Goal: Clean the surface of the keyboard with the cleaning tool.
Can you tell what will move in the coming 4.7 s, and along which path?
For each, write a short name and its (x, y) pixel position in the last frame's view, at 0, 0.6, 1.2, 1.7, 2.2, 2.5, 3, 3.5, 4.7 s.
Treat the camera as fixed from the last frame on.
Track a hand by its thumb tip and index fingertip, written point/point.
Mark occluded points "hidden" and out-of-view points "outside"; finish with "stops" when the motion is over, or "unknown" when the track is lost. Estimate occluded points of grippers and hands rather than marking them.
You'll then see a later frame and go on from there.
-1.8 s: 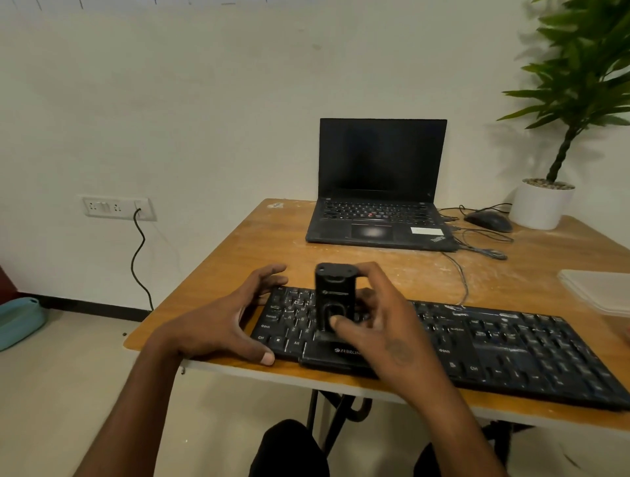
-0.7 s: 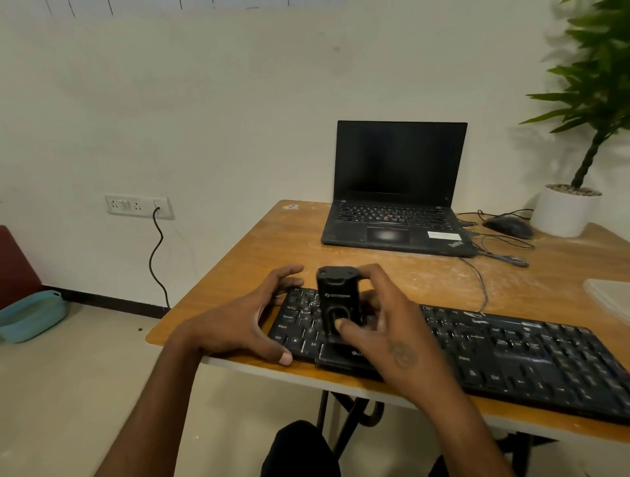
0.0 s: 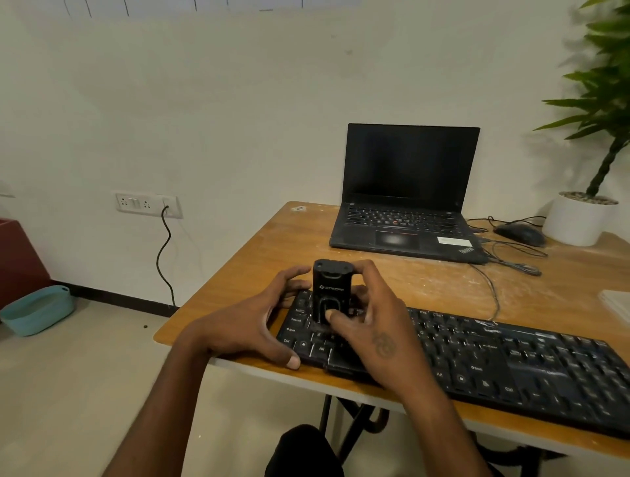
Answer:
black keyboard cleaning brush: (332, 295) (337, 296) (339, 296) (377, 301) (353, 299) (338, 295) (359, 298) (339, 297) (352, 298)
right hand: (329, 306)/(336, 269) (333, 306)/(341, 268) (335, 307)/(342, 265) (374, 316)/(379, 275) (351, 312)/(356, 271) (335, 307)/(341, 268) (352, 311)/(362, 268) (335, 308)/(342, 270) (352, 312)/(357, 271)

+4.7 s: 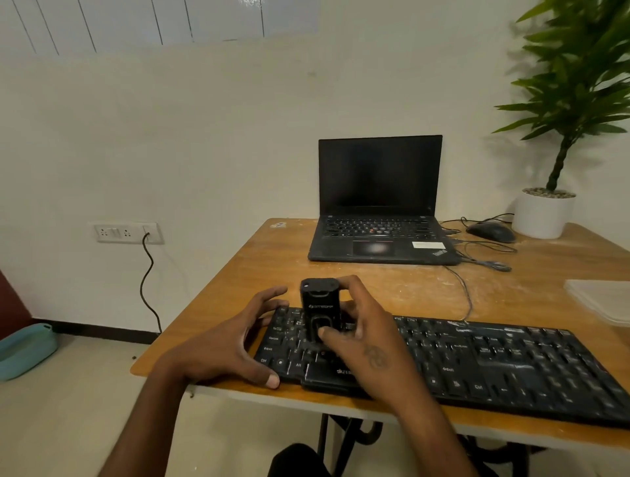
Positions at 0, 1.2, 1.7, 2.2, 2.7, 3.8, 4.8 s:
black keyboard cleaning brush: (322, 312) (265, 313) (310, 310) (339, 312) (291, 312) (332, 312) (332, 314)
left hand: (275, 382)/(288, 288) (276, 381)/(285, 306) (275, 382)/(287, 286) stops
right hand: (323, 325)/(324, 285) (268, 323)/(267, 284) (309, 322)/(311, 285) (337, 325)/(338, 286) (293, 324)/(290, 286) (330, 326)/(331, 284) (333, 325)/(335, 286)

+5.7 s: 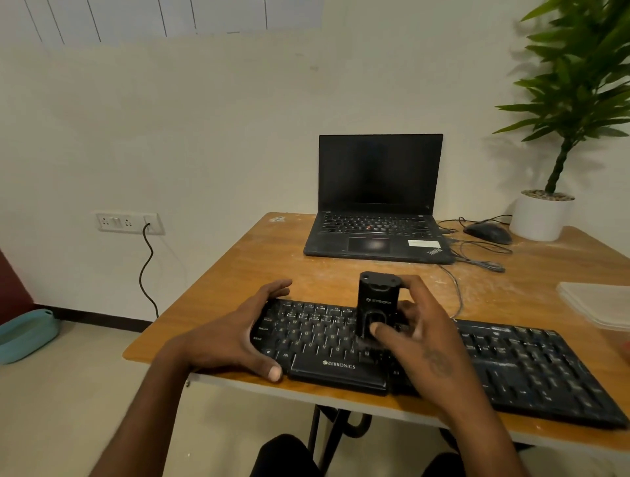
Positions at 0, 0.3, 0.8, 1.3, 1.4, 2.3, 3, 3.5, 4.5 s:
black keyboard cleaning brush: (377, 308) (317, 304) (339, 306) (337, 305) (317, 303) (340, 312) (330, 306) (363, 308) (366, 309)
right hand: (373, 322)/(384, 282) (317, 315)/(320, 277) (337, 317)/(344, 280) (332, 316)/(340, 277) (314, 314)/(321, 275) (338, 325)/(343, 283) (329, 319)/(331, 278) (360, 328)/(366, 281) (367, 330)/(365, 284)

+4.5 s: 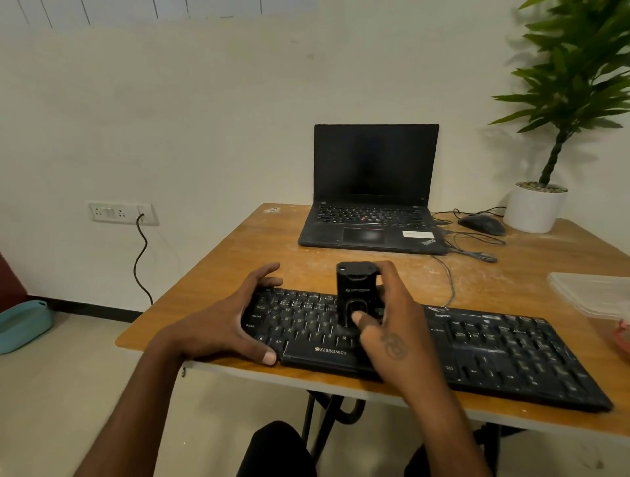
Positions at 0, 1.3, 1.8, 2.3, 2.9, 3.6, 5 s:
black keyboard cleaning brush: (357, 296) (413, 301) (387, 302) (347, 298) (361, 300) (374, 302) (377, 299)
right hand: (358, 317)/(357, 271) (407, 315)/(419, 271) (387, 321)/(388, 273) (352, 323)/(349, 273) (363, 324)/(361, 276) (376, 325)/(375, 277) (376, 321)/(377, 276)

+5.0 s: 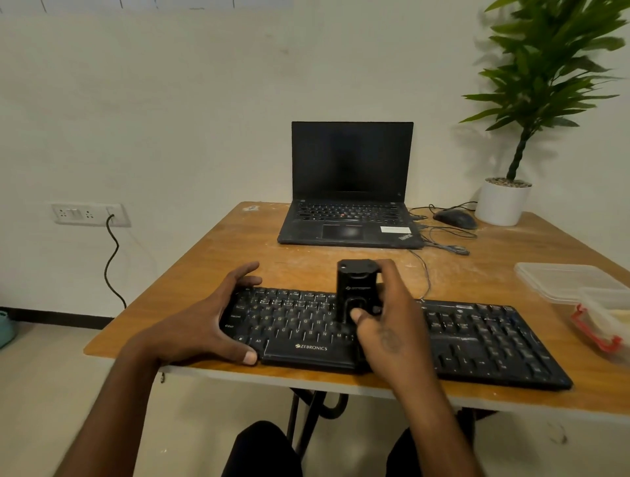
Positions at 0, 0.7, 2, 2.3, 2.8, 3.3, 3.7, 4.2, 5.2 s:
black keyboard cleaning brush: (356, 294) (403, 296) (351, 291) (305, 292) (290, 291) (421, 299) (377, 298) (453, 302) (471, 304)
right hand: (355, 316)/(356, 271) (400, 314)/(401, 270) (350, 309)/(350, 268) (307, 313)/(304, 268) (294, 310)/(290, 265) (415, 317)/(419, 269) (379, 319)/(377, 271) (449, 320)/(452, 272) (469, 324)/(469, 276)

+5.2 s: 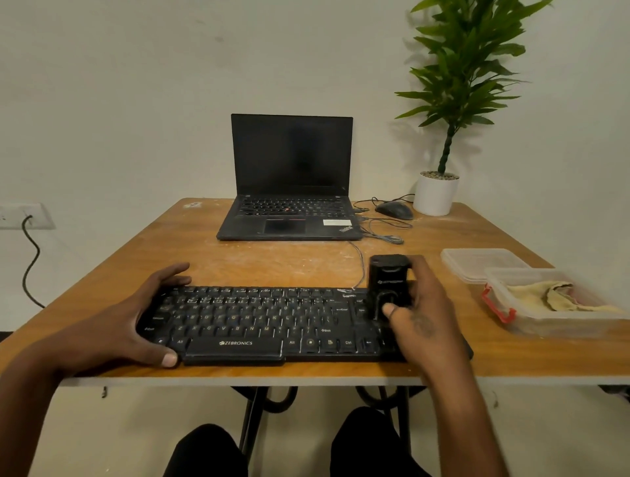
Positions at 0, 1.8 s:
black keyboard cleaning brush: (388, 289) (436, 289)
right hand: (387, 308)/(385, 263) (435, 310)/(437, 263)

